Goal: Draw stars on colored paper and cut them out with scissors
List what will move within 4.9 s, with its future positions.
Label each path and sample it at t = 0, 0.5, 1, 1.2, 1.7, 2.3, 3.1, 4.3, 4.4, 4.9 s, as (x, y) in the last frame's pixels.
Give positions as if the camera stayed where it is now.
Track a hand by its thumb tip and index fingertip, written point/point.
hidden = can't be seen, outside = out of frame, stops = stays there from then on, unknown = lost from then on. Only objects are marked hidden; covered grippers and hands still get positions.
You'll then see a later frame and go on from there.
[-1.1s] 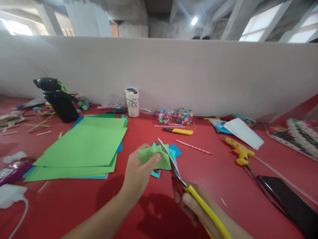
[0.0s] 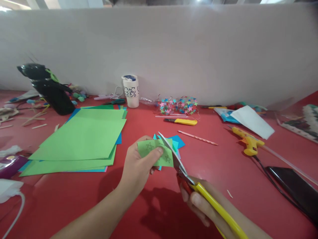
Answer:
small green paper with drawn stars: (156, 152) (158, 152) (158, 152) (158, 152) (158, 151) (158, 143) (152, 130) (159, 130) stops
left hand: (162, 147)/(156, 154) (163, 147)/(159, 154) (164, 147)/(161, 155) (164, 147)/(160, 154) (164, 147)/(161, 153) (162, 144)/(158, 146) (158, 139)/(156, 143) (158, 141)/(158, 146) stops
right hand: (190, 193)/(192, 204) (184, 190)/(187, 205) (180, 188)/(183, 203) (181, 186)/(183, 203) (180, 186)/(186, 202) (182, 181)/(192, 192) (181, 185)/(190, 194) (185, 190)/(190, 199) (185, 190)/(190, 199) (184, 186)/(192, 197)

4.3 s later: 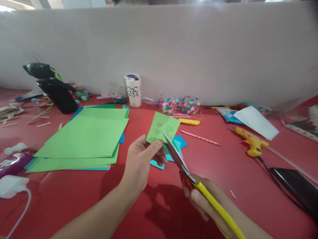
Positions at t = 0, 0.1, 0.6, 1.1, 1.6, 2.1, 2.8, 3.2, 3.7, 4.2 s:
small green paper with drawn stars: (163, 129) (163, 129) (163, 130) (162, 130) (162, 130) (162, 130) (162, 130) (155, 136) stops
yellow-handled scissors: (195, 183) (195, 183) (195, 183) (195, 183) (195, 183) (195, 182) (196, 180) (199, 178) stops
left hand: (162, 140)/(162, 145) (162, 140)/(162, 146) (162, 141)/(162, 146) (162, 141)/(162, 146) (162, 140)/(161, 146) (162, 141)/(162, 147) (158, 136)/(156, 142) (162, 140)/(161, 142) (162, 142)/(161, 145) (162, 142)/(161, 147)
right hand: (190, 189)/(194, 198) (190, 189)/(194, 198) (188, 185)/(195, 197) (187, 184)/(196, 197) (187, 184)/(195, 197) (186, 183)/(196, 196) (187, 184)/(198, 196) (196, 183)/(199, 196) (200, 189)/(197, 195) (196, 184)/(198, 197)

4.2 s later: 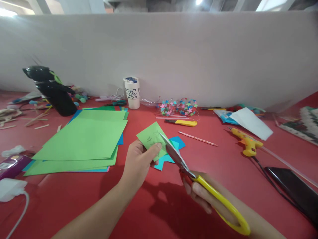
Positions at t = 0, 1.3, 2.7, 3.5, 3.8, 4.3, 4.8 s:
small green paper with drawn stars: (154, 139) (154, 141) (155, 131) (159, 127) (162, 130) (163, 126) (169, 135)
yellow-handled scissors: (196, 177) (191, 180) (192, 177) (193, 179) (195, 178) (195, 169) (202, 181)
left hand: (160, 143)/(159, 148) (163, 144)/(162, 150) (162, 142)/(160, 144) (158, 137)/(158, 141) (161, 140)/(161, 142) (162, 137)/(161, 139) (165, 145)/(165, 148)
right hand: (193, 184)/(196, 197) (184, 182)/(190, 198) (183, 178)/(192, 188) (186, 186)/(192, 194) (189, 186)/(193, 193) (191, 177)/(196, 187) (200, 190)/(203, 197)

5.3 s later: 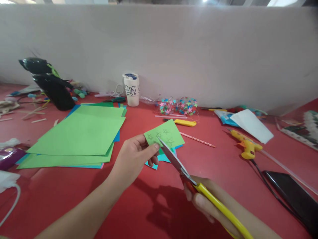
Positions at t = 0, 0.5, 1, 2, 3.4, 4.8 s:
left hand: (160, 145)/(159, 148) (159, 147)/(159, 148) (158, 147)/(158, 151) (157, 144)/(156, 149) stops
right hand: (192, 195)/(197, 203) (192, 195)/(197, 204) (193, 193)/(200, 201) (189, 192)/(198, 202) (185, 189)/(199, 200) (185, 187)/(198, 198)

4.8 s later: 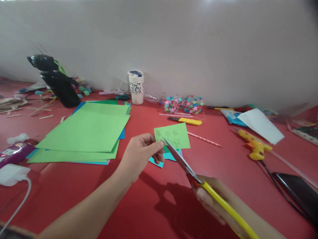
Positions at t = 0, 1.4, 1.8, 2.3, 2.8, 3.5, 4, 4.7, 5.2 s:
left hand: (165, 142)/(162, 149) (163, 140)/(161, 142) (164, 145)/(160, 150) (166, 144)/(162, 151) (168, 143)/(165, 151) (168, 143)/(166, 151) (168, 143)/(165, 151) (168, 143)/(164, 148) (167, 142)/(166, 144)
right hand: (194, 186)/(206, 198) (199, 190)/(206, 199) (201, 193)/(207, 200) (199, 192)/(205, 199) (198, 191)/(203, 203) (195, 188)/(203, 203) (194, 187)/(203, 203) (194, 187)/(203, 200) (193, 188)/(201, 200)

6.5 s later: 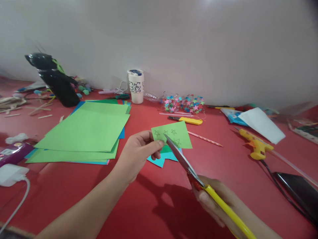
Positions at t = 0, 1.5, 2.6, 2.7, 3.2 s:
small green paper with drawn stars: (173, 135) (173, 139) (174, 140) stops
right hand: (198, 189)/(206, 201) (196, 189)/(206, 202) (197, 195)/(202, 204) (198, 194)/(204, 203) (195, 192)/(203, 203)

